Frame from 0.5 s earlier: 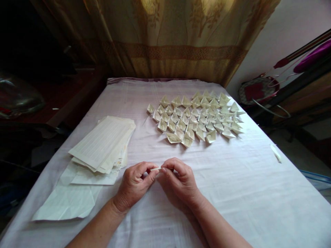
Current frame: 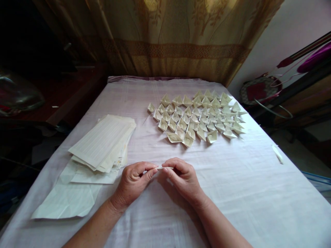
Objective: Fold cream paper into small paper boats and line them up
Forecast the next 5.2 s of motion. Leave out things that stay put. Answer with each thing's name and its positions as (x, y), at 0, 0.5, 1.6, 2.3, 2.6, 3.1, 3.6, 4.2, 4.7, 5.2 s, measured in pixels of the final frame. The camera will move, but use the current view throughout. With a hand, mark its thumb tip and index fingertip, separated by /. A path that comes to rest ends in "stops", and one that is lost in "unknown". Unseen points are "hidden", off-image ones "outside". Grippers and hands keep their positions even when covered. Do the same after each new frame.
right hand: (164, 168)/(163, 169) (165, 169)/(161, 170) (164, 170)/(163, 176) (164, 169)/(162, 173) (163, 170)/(160, 172) (163, 170)/(159, 168) (166, 171)/(159, 170) (167, 171)/(160, 169) (167, 171)/(159, 170) (167, 173)/(158, 173)

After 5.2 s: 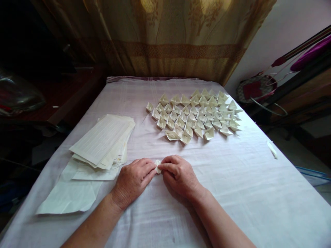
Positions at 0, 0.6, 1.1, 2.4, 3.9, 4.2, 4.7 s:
right hand: (166, 169)/(157, 169) (162, 167)/(157, 166) (163, 168)/(158, 165) (160, 168)/(161, 170) (160, 174)/(161, 179) (159, 170)/(159, 173) (160, 170)/(161, 173)

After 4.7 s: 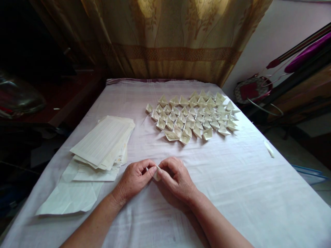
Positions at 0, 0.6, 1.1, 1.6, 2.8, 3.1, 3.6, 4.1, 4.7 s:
small cream folded paper boat: (157, 173) (158, 174) (158, 172) (158, 165) (161, 167) (160, 166) (159, 169) (159, 167) (158, 165)
left hand: (155, 169)/(157, 173) (156, 170)/(158, 174) (156, 167)/(157, 171) (151, 161)/(152, 164) (157, 169)/(155, 173) (156, 165)/(155, 169) (156, 174)/(158, 172) (157, 169)/(154, 173) (154, 165)/(155, 165)
right hand: (160, 170)/(161, 173) (161, 169)/(160, 173) (162, 167)/(161, 172) (167, 162)/(166, 166) (168, 163)/(167, 167) (168, 161)/(168, 165) (164, 172)/(161, 170) (160, 169)/(163, 170) (162, 165)/(160, 161)

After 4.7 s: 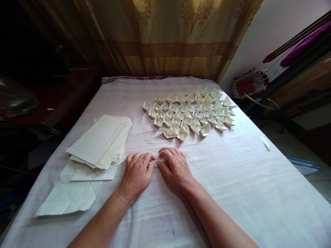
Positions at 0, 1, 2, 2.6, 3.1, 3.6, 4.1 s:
right hand: (160, 162)/(158, 159) (160, 162)/(160, 164) (162, 161)/(162, 163) (166, 160)/(165, 162) stops

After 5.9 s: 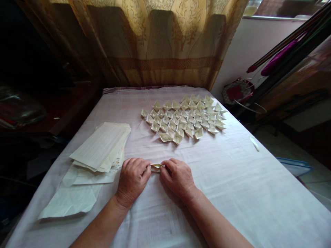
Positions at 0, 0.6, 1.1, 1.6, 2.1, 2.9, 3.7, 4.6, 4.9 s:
small cream folded paper boat: (156, 167) (151, 166) (152, 167) (154, 167) (155, 167) (155, 167) (163, 146) (213, 137) (211, 135)
left hand: (148, 166)/(150, 166) (145, 169)/(149, 163) (148, 171)/(151, 170) (148, 171)/(147, 175) (148, 171)/(148, 175) (150, 162)/(151, 165) (145, 159)/(144, 152) (146, 161)/(146, 156) (147, 161)/(147, 157)
right hand: (163, 167)/(162, 169) (162, 165)/(157, 163) (159, 168)/(155, 170) (160, 168)/(160, 175) (161, 166)/(157, 166) (160, 172)/(161, 168) (170, 155)/(166, 155) (211, 137)/(209, 136) (211, 137)/(209, 133)

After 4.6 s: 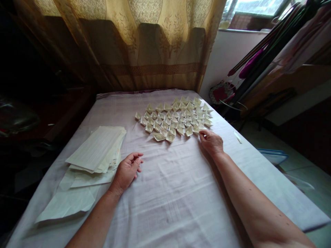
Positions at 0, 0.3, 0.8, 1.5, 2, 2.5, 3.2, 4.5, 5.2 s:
small cream folded paper boat: (203, 134) (200, 133) (196, 130) stops
off-white lined paper sheet: (96, 147) (96, 147) (96, 147) (97, 146) (88, 143) (78, 140) (71, 138) stops
cream paper sheet: hidden hidden hidden hidden (107, 148) (100, 150) stops
left hand: (142, 159)/(142, 156) (143, 159)/(143, 156) (141, 159)/(142, 156) (106, 154)/(100, 146) unknown
right hand: (201, 134)/(199, 133) (200, 134)/(199, 131) (192, 140)/(190, 140) (178, 152)/(176, 152) (136, 148)/(132, 146) (113, 147)/(108, 142) (111, 146)/(110, 146) (115, 153)/(114, 153) (112, 156)/(114, 155)

